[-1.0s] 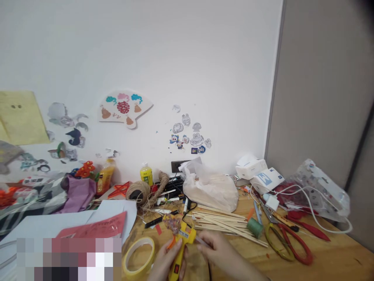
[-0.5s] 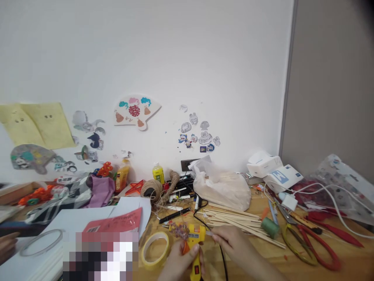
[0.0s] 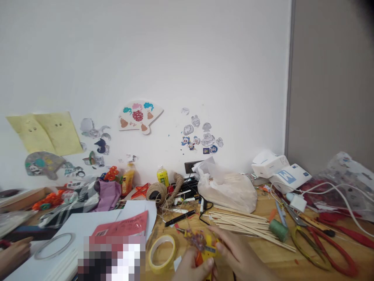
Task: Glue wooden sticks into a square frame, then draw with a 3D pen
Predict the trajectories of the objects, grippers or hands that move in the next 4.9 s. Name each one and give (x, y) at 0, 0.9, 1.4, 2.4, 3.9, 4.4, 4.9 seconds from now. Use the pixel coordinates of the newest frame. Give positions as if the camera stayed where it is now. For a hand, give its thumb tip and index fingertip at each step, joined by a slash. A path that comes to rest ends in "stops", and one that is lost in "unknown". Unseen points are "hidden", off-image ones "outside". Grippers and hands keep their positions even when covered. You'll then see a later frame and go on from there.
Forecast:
left hand: (211, 257)/(211, 253) (203, 239)/(200, 256) (198, 240)/(202, 243) (199, 239)/(199, 246) (199, 244)/(202, 254) unknown
right hand: (215, 243)/(207, 237) (215, 237)/(216, 250) (217, 235)/(217, 249) (215, 235)/(217, 249) (210, 243)/(215, 255) (209, 244)/(217, 251) (207, 249)/(215, 254)

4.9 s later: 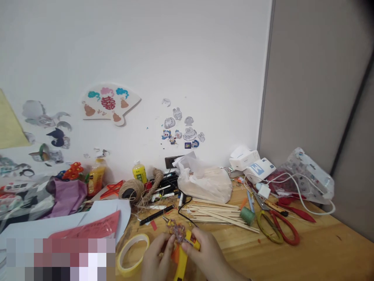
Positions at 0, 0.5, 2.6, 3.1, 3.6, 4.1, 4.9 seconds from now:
left hand: (177, 236)/(177, 246) (177, 235)/(172, 235) unknown

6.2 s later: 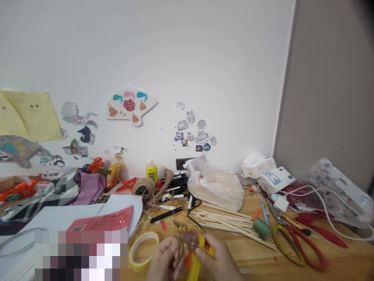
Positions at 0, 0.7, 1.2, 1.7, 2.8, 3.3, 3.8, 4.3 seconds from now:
yellow hot glue gun: (196, 247) (200, 243) (193, 248) (191, 251) (184, 235) (184, 239) (186, 243) (180, 245)
left hand: (180, 240)/(174, 261) (157, 216)/(158, 222) (186, 236)/(187, 243) (185, 236)/(185, 245) (196, 257)/(192, 246) (187, 237)/(186, 247) (189, 242)/(190, 251) unknown
right hand: (196, 248)/(197, 253) (202, 235)/(195, 232) (196, 244)/(193, 250) (193, 248)/(194, 250) (207, 229)/(204, 239) (207, 235)/(209, 249) (208, 238)/(211, 251) (206, 246)/(212, 259)

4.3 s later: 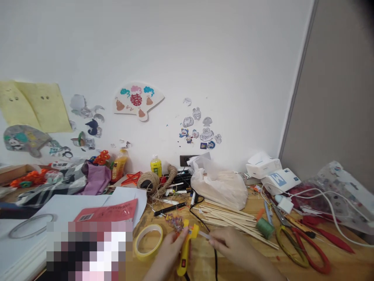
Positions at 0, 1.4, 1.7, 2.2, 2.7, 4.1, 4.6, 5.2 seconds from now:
yellow hot glue gun: (186, 238) (181, 227) (176, 240) stops
thin wooden stick: hidden (218, 206) (224, 223) (222, 222) (216, 220) (192, 219) (189, 231) (189, 233)
thin wooden stick: hidden hidden (226, 223) (224, 224) (217, 222) (194, 221) (191, 231) (190, 233)
right hand: (209, 240)/(214, 253) (228, 209)/(222, 206) (222, 214)/(211, 215) (236, 200)/(231, 206) (242, 197)/(240, 203) (216, 223)/(219, 226) (199, 240)/(201, 247) (196, 249)/(201, 256)

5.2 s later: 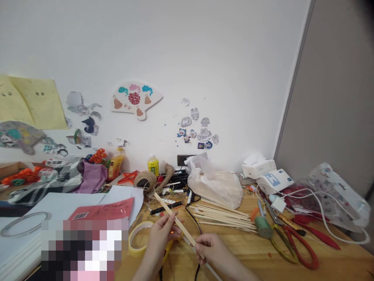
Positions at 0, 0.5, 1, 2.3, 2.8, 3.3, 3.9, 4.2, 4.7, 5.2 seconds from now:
thin wooden stick: (184, 231) (184, 232) (184, 240) (186, 277) (189, 277) (188, 269) (184, 262) (184, 265) (188, 266) (194, 263)
thin wooden stick: (186, 231) (186, 232) (185, 239) (202, 234) (203, 233) (200, 241) (221, 216) (218, 218) (206, 229) (205, 227)
left hand: (179, 213)/(177, 215) (178, 213)/(178, 217) (153, 205)/(155, 206) (188, 226)/(185, 237) (189, 229)/(185, 236) (186, 223)/(184, 230) (182, 217)/(183, 218) (185, 220)/(184, 213) (191, 224)/(196, 227) (199, 235)/(198, 232)
right hand: (191, 247)/(196, 253) (190, 247)/(196, 256) (193, 249)/(199, 265) (200, 234)/(203, 239) (202, 232)/(204, 236) (192, 251)/(200, 251) (221, 216)/(221, 221) (217, 217)/(213, 215) (206, 228)/(201, 224) (205, 227)/(201, 224)

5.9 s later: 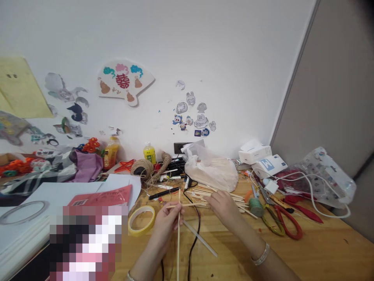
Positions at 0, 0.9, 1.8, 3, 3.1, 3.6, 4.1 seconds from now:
thin wooden stick: (178, 237) (166, 232) (166, 230) (166, 231) (166, 231) (168, 233) (170, 235)
thin wooden stick: (194, 205) (180, 194) (182, 193) (182, 194) (182, 194) (185, 197) (186, 197)
thin wooden stick: hidden (211, 208) (216, 198) (218, 222) (220, 221) (222, 224) (222, 225)
left hand: (183, 203)/(181, 206) (166, 195)/(166, 198) (167, 195)/(166, 199) (166, 195)/(165, 197) (166, 196)/(164, 197) (169, 197)/(170, 197) (169, 197)/(170, 195)
right hand: (206, 202)/(203, 200) (220, 207)/(218, 209) (214, 194)/(213, 199) (213, 194)/(212, 197) (215, 191)/(214, 198) (218, 189)/(215, 200) (218, 189)/(215, 202)

